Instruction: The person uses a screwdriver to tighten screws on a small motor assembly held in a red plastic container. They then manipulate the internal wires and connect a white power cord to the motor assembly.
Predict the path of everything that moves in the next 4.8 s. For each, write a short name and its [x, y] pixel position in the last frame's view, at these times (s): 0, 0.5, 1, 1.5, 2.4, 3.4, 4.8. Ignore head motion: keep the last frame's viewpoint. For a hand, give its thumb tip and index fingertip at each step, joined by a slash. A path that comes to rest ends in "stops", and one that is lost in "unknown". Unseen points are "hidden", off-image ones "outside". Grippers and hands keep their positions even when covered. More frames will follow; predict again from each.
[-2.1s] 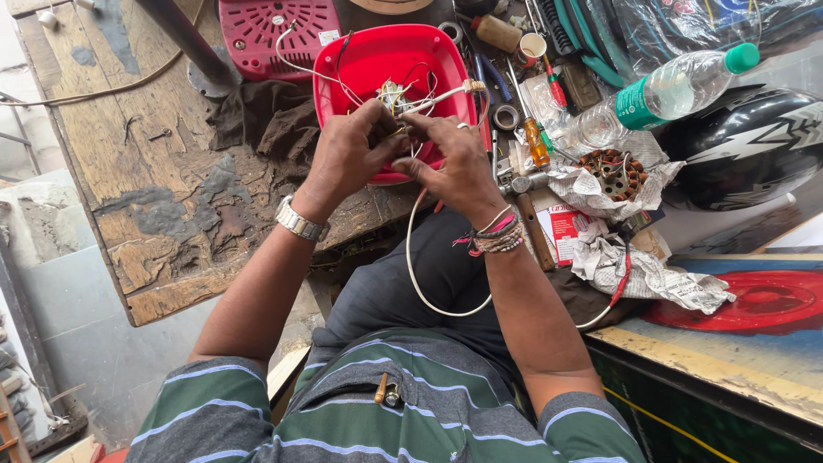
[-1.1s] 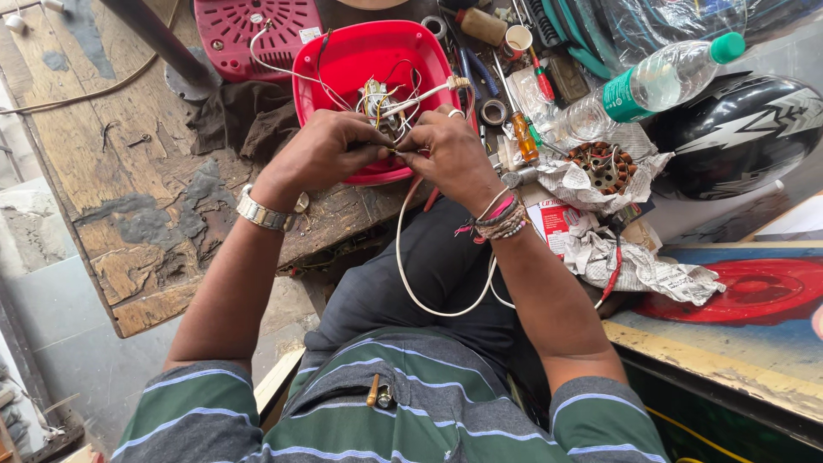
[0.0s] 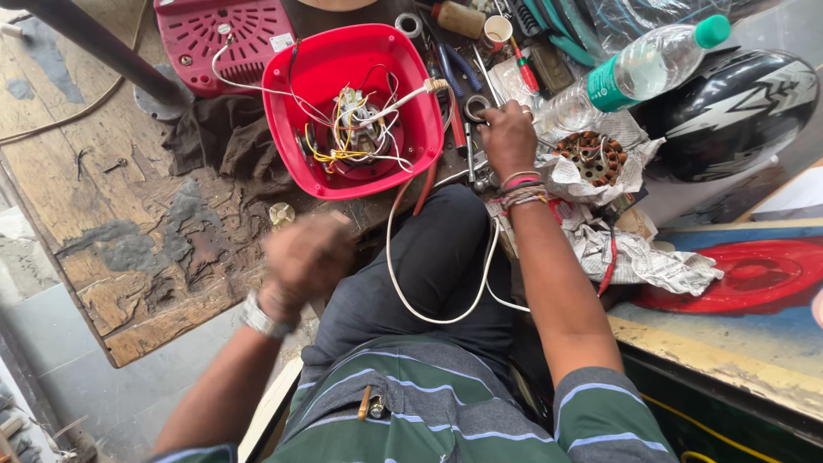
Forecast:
roll of black electrical tape: [477, 108] [471, 105] [425, 227] [413, 239] [358, 259] [361, 271] hidden
strip of black tape: hidden hidden hidden hidden [408, 255] [427, 252] hidden
left hand: [341, 226]/[342, 221] [423, 273]/[424, 261] [410, 246]/[415, 225] [423, 260]/[418, 238] [370, 257]/[364, 238] [374, 271]/[367, 257] [242, 216]/[225, 189]
right hand: [479, 130]/[481, 116] [475, 118]/[472, 111] [440, 236]/[435, 218] [431, 243]/[435, 224] [438, 257]/[439, 258] [439, 253]/[435, 243] [398, 296]/[389, 255]

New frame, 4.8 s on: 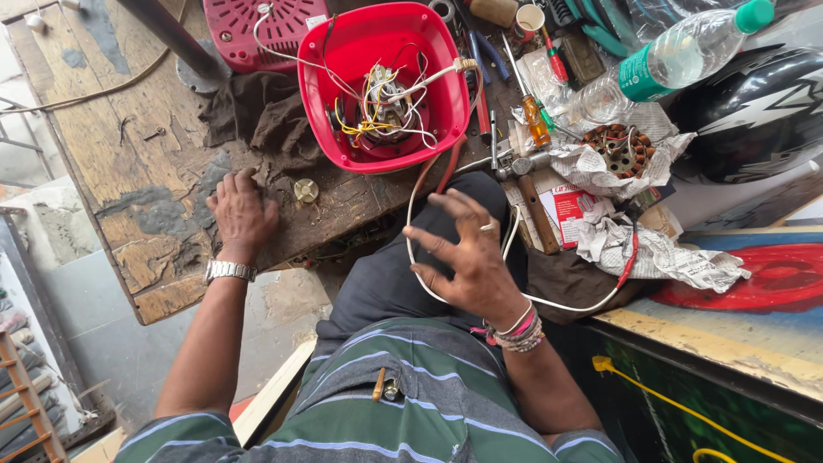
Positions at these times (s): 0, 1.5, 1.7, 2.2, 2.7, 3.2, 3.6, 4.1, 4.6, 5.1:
strip of black tape: hidden [409, 95] [401, 97] [393, 95] [385, 114] [396, 84] [390, 99] [387, 114] [393, 132] [403, 99]
yellow and white motor wires: [379, 127] [391, 129] [390, 130] [382, 122] [385, 116] [385, 113] [381, 116] [388, 115] [393, 118] [392, 110]
left hand: [267, 195]/[252, 168] [385, 136]/[380, 126] [385, 137]/[378, 127] [375, 131]/[373, 123] [375, 124]/[373, 114] [375, 128]/[375, 117] [377, 129]/[375, 119] [378, 122]/[374, 112] [381, 120]/[376, 113] [378, 126]/[379, 115]
right hand: [413, 276]/[406, 233] [403, 108]/[432, 59] [413, 98]/[446, 59] [392, 131]/[392, 123] [402, 127]/[389, 101] [388, 107]/[403, 107] [390, 124]/[394, 117] [405, 135]/[395, 112] [408, 150]/[408, 129] [394, 111]/[406, 109]

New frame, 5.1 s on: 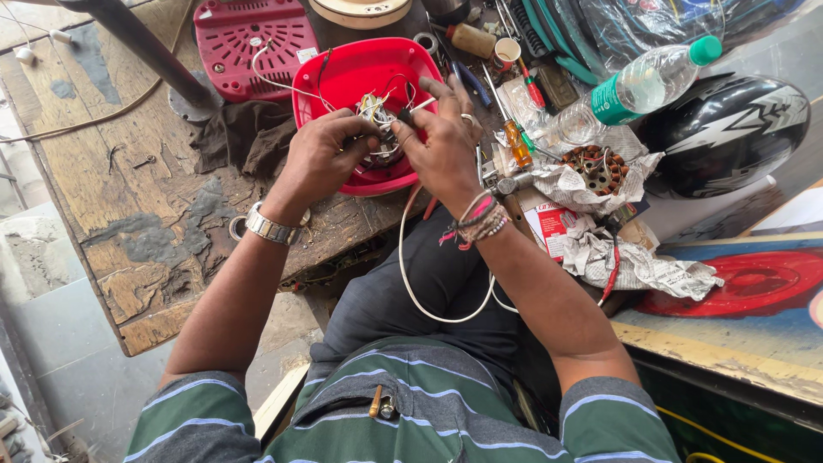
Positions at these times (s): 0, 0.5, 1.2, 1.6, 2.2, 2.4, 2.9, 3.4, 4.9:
strip of black tape: [399, 121] [382, 136] [385, 137] [392, 128] [384, 144] [383, 136] [388, 131] hidden hidden
right hand: [390, 131]/[401, 130] [391, 143]/[395, 141] [398, 140]/[394, 133] [397, 135]/[412, 116] [392, 156]/[394, 150] [399, 146]/[392, 128] [395, 136]/[397, 134] [397, 138]/[393, 134] [391, 151]/[389, 142]

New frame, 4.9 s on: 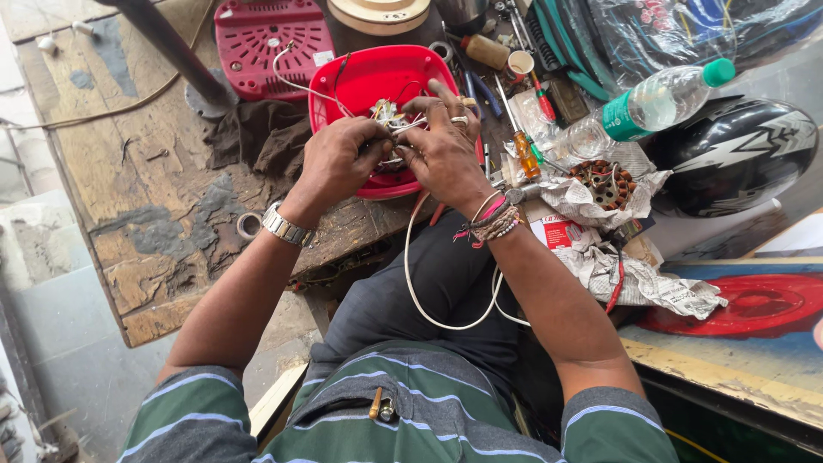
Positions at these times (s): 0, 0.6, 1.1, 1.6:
yellow and white motor wires: [393, 138] [389, 139] [373, 149] [364, 157]
left hand: [388, 147]/[384, 139] [385, 145]/[383, 136] [364, 139]/[363, 124] [260, 251]/[238, 232]
right hand: [402, 153]/[400, 144] [393, 152]/[394, 138] [417, 143]/[412, 131] [398, 299]/[392, 284]

